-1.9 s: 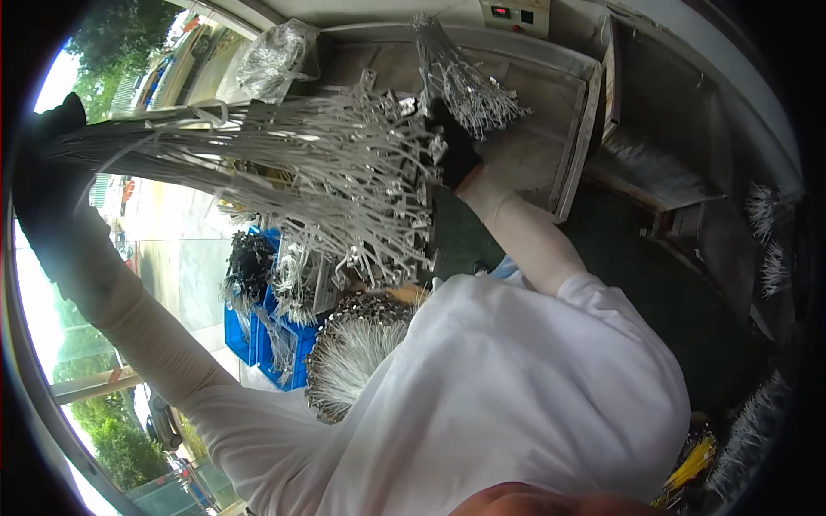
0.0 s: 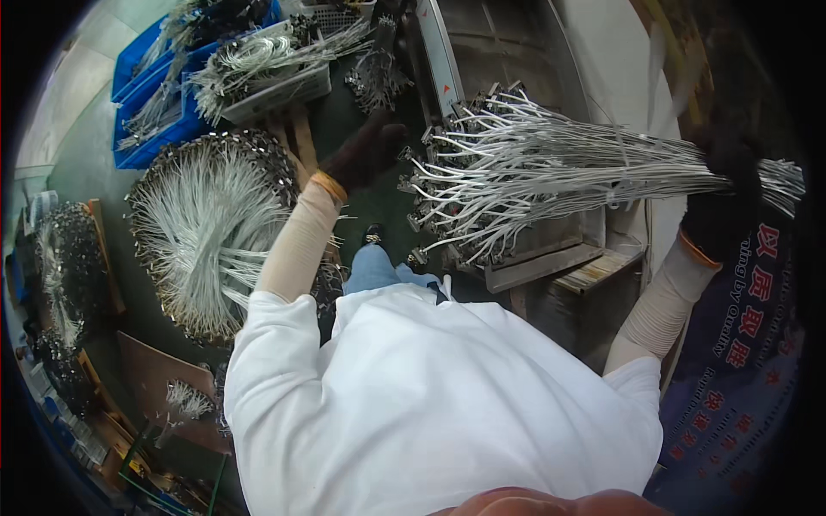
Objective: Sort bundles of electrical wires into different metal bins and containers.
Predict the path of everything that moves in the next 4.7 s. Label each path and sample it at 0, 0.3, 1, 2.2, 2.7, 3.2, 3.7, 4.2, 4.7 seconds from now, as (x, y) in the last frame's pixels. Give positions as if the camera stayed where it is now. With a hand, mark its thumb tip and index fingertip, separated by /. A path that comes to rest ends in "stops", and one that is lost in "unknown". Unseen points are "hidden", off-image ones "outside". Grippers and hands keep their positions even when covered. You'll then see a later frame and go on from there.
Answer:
large bundle of silver wires: (561, 168) (568, 170) (554, 155) (556, 168) (558, 170) (552, 166) (551, 169) (544, 155) (535, 135)
left hand: (397, 151)/(410, 137) (433, 175)/(445, 151) (430, 151)/(436, 134) (434, 137)/(441, 119) (444, 141)/(450, 130) (454, 99)/(465, 84) (466, 107)/(469, 104) (388, 114)/(387, 105) (320, 225)/(315, 220)
right hand: (740, 161)/(734, 136) (774, 187)/(766, 153) (773, 174)/(773, 152) (745, 185)/(751, 205) (736, 206)/(753, 212) (743, 196)/(752, 224) (740, 189)/(748, 208) (724, 150)/(734, 153) (687, 63)/(692, 59)

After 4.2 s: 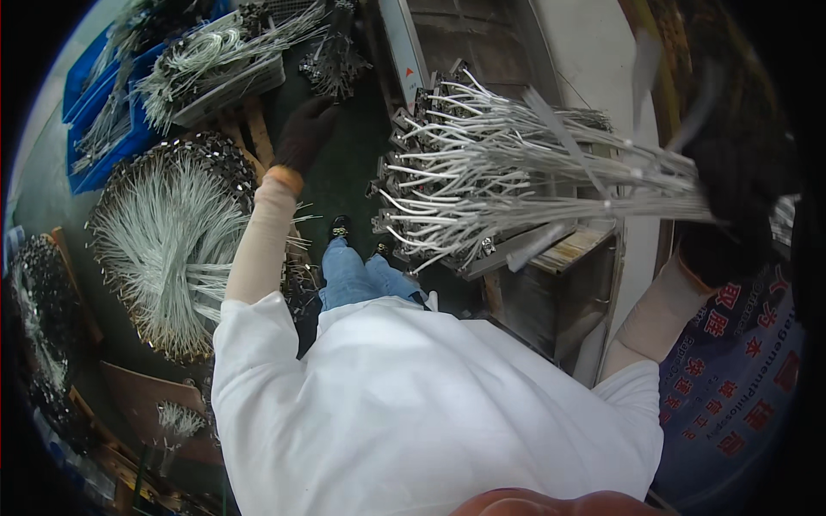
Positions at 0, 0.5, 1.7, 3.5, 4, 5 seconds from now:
large bundle of silver wires: (529, 170) (514, 136) (502, 126) (485, 130) stops
left hand: (335, 110)/(333, 99) (278, 233)/(272, 229) (410, 154)/(404, 149) (358, 173)/(357, 160) (356, 164)/(353, 142) (385, 183)/(383, 176)
right hand: (748, 194)/(757, 197) (708, 69)/(712, 63) (655, 57)/(657, 47) (632, 46)/(633, 56) (624, 49)/(626, 62) (610, 54)/(612, 58)

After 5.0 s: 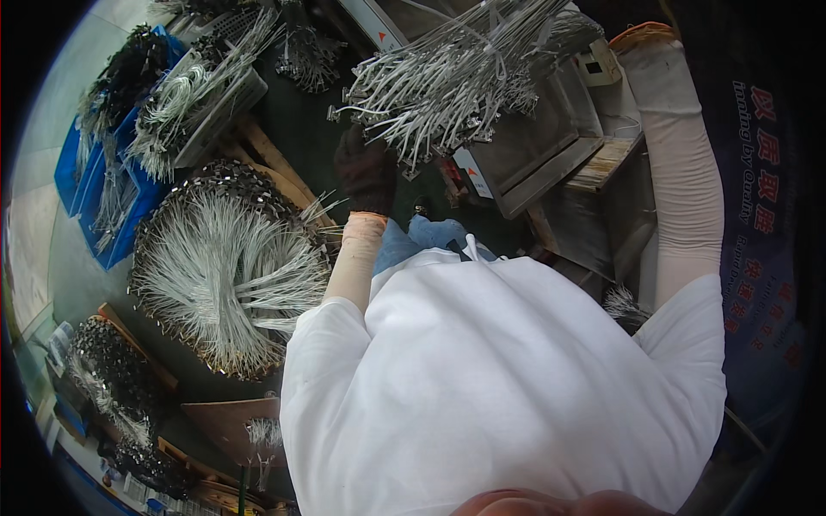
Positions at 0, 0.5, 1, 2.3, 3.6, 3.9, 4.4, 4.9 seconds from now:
large bundle of silver wires: (458, 71) (449, 72) (450, 73) (423, 112) (636, 212) (704, 264) (685, 270) (678, 245)
left hand: (389, 151)/(383, 145) (378, 157)/(372, 150) (349, 156)/(342, 144) (351, 175)/(345, 166) (407, 174)/(409, 164) (433, 193)/(433, 184) (412, 201)/(409, 196) (433, 183)/(431, 181)
right hand: outside outside outside (556, 183)/(542, 169) (699, 304)/(698, 295) (743, 299)/(744, 288) (748, 282)/(749, 280) (732, 258)/(731, 260)

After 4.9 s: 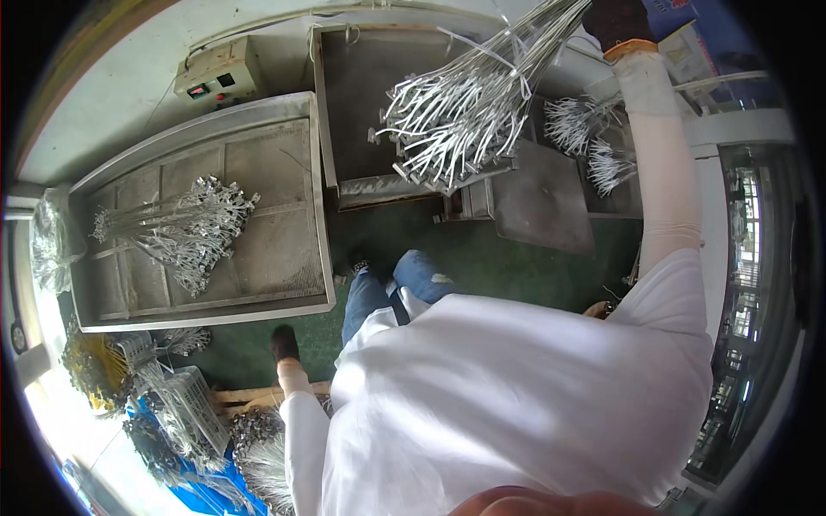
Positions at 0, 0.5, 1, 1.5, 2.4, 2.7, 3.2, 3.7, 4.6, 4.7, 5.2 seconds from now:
large bundle of silver wires: (478, 90) (459, 68) (457, 72) (448, 75) (446, 78) (445, 76) (440, 81) (443, 75) (440, 86) stops
left hand: (287, 331)/(286, 327) (315, 355)/(312, 356) (328, 344)/(326, 344) (337, 349)/(335, 349) (335, 346)/(327, 344) (334, 345)/(326, 343) (337, 345)/(328, 343) (339, 343)/(329, 340) (359, 355)/(351, 354) (356, 362)/(348, 362) (368, 441)/(367, 439)
right hand: outside outside (475, 11)/(482, 11) (471, 18)/(477, 20) (465, 28)/(474, 28) (465, 25)/(472, 29) (465, 27)/(469, 31) (451, 39)/(456, 41) (437, 232)/(431, 231) (432, 238)/(426, 237) (382, 308)/(380, 303)

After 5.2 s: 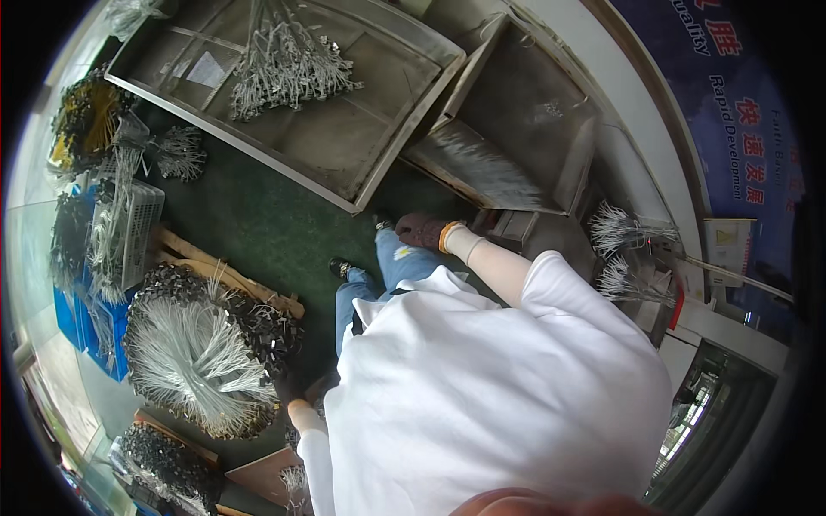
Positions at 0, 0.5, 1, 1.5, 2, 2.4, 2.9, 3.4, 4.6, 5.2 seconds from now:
left hand: (292, 363)/(290, 362) (261, 328)/(259, 328) (181, 267)/(182, 266) (166, 204)/(167, 202) (153, 191)/(153, 191) (167, 183)/(171, 179) (164, 179)/(167, 178) (170, 207)/(172, 209) (177, 200)/(181, 201) (181, 212)/(184, 213)
right hand: (402, 236)/(399, 233) (362, 223)/(365, 223) (332, 191)/(336, 197) (340, 242)/(344, 243) (278, 203)/(283, 207) (291, 220)/(294, 232) (289, 204)/(291, 209) (288, 223)/(289, 228) (261, 108)/(268, 112) (259, 112)/(268, 119)

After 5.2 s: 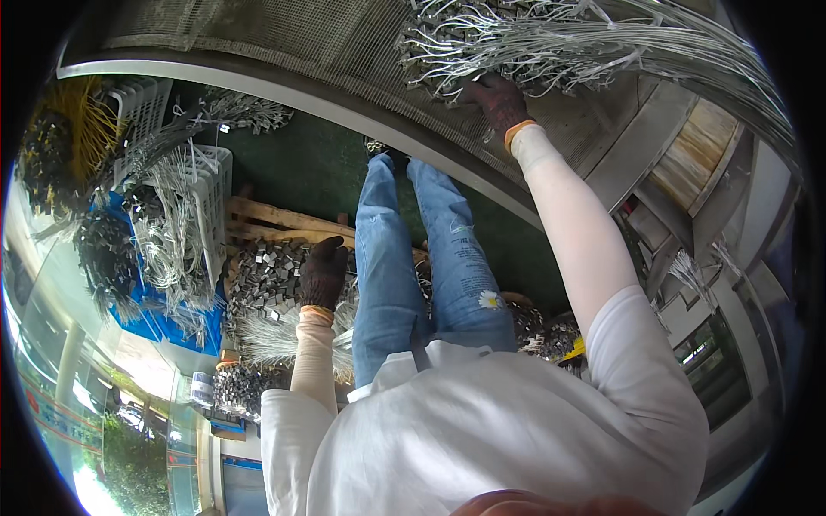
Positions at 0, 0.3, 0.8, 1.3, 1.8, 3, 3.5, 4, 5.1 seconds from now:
tied bundle of silver wires: (568, 41) (564, 45) (560, 50) (584, 45) (584, 45) (645, 59) (652, 117) (561, 137) (527, 159)
left hand: (344, 249)/(340, 239) (343, 250)/(340, 242) (341, 247)/(336, 236) (340, 219)/(339, 205) (573, 16)/outside unknown
right hand: (465, 82)/(471, 87) (465, 87)/(471, 94) (448, 83)/(457, 90) (475, 124)/(482, 109) (520, 181)/(522, 168) (582, 118)/(573, 115) (626, 139)/(601, 133) (651, 236)/(625, 210) (595, 262)/(582, 245)

